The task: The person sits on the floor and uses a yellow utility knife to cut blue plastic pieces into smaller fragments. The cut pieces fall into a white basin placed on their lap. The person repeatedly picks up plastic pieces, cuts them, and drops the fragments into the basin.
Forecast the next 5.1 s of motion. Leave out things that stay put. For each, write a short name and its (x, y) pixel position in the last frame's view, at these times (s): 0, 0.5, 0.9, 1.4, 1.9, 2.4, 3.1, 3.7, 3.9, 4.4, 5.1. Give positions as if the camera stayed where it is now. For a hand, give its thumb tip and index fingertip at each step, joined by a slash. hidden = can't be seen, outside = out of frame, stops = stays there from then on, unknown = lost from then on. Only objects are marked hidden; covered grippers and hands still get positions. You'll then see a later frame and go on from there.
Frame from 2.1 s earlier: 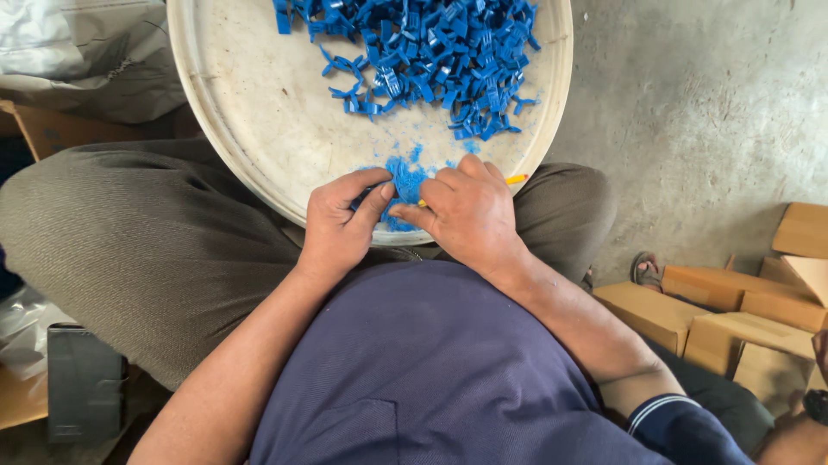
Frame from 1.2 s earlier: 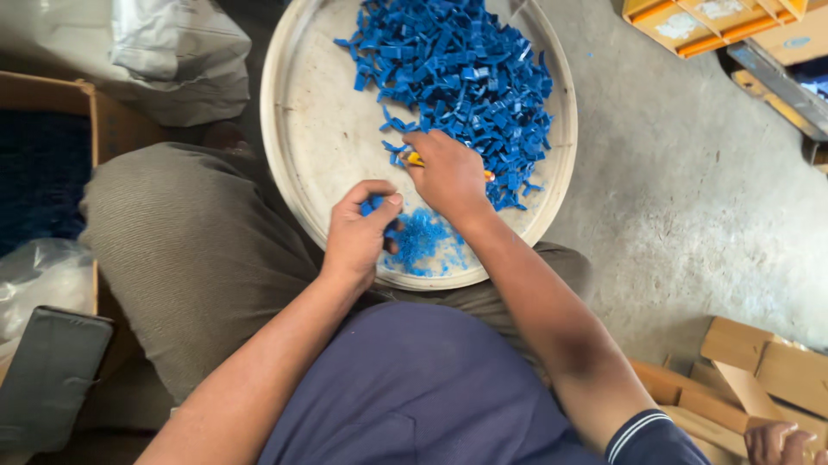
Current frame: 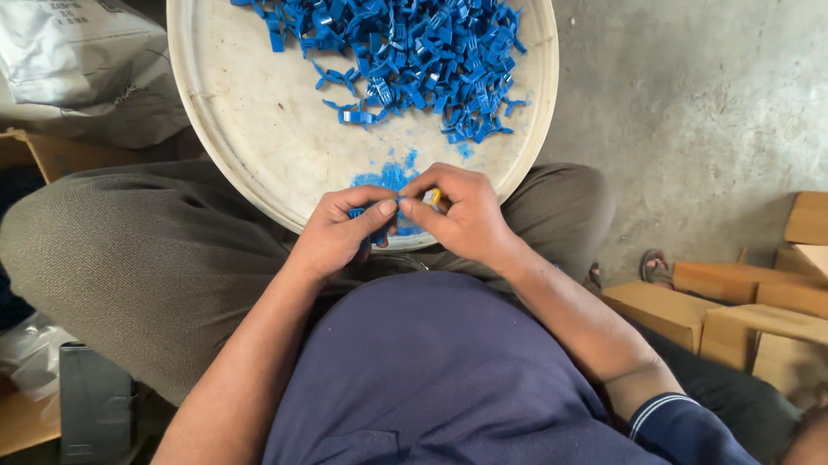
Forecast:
yellow utility knife: (437, 196) (421, 203) (416, 206) (418, 202) (420, 216) (436, 185) (414, 207) (462, 191) (459, 192) (458, 195) (463, 198)
left hand: (392, 209)/(399, 207) (391, 211)/(396, 212) (390, 210)/(396, 211) (393, 209)/(397, 211) (393, 207)/(398, 210) (382, 196)/(393, 189) (392, 204)/(393, 193) (388, 196)/(386, 189) stops
right hand: (406, 205)/(410, 194) (391, 233)/(424, 205) (387, 230)/(424, 209) (385, 226)/(423, 211) (384, 227)/(427, 218) (404, 192)/(407, 183) (385, 231)/(421, 211) (393, 226)/(419, 191) (393, 226)/(415, 191) (397, 225)/(420, 204) (402, 223)/(419, 200)

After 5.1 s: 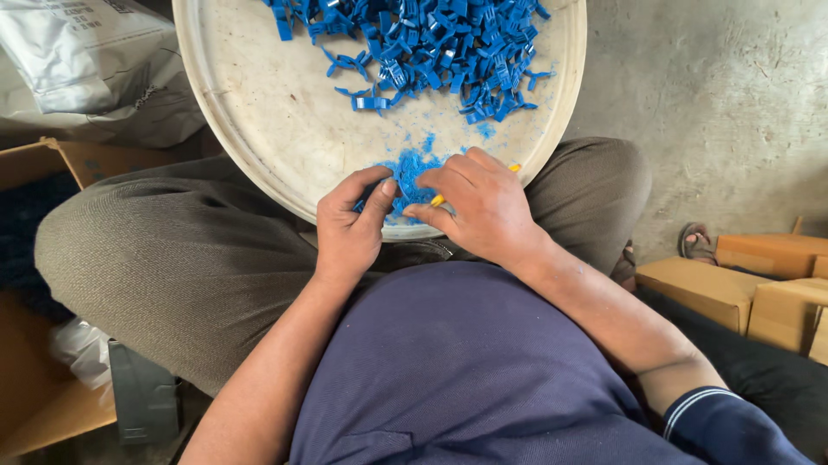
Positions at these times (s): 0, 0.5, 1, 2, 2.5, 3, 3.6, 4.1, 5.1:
yellow utility knife: (472, 185) (454, 179) (436, 206) (440, 215) (471, 194) (493, 179) (473, 160) (405, 160) (435, 108)
handful of blue plastic clips: (364, 204) (376, 208) (384, 221) (386, 222) (367, 225) outside hidden hidden hidden
blue plastic clip: (395, 191) (413, 191) (427, 215) (427, 215) hidden hidden hidden hidden hidden
left hand: (393, 186)/(394, 176) (410, 199)/(412, 188) (415, 219)/(424, 216) (417, 219)/(425, 220) (369, 221)/(377, 182) outside (54, 318)/(8, 287) (107, 253)/(25, 242) (131, 285)/(89, 262)
right hand: (409, 214)/(425, 190) (419, 182)/(421, 185) (405, 237)/(445, 213) (404, 236)/(449, 217) (443, 193)/(448, 197) (465, 164)/(469, 173) (443, 169)/(429, 156) (386, 179)/(366, 158) (414, 109)/(413, 86)

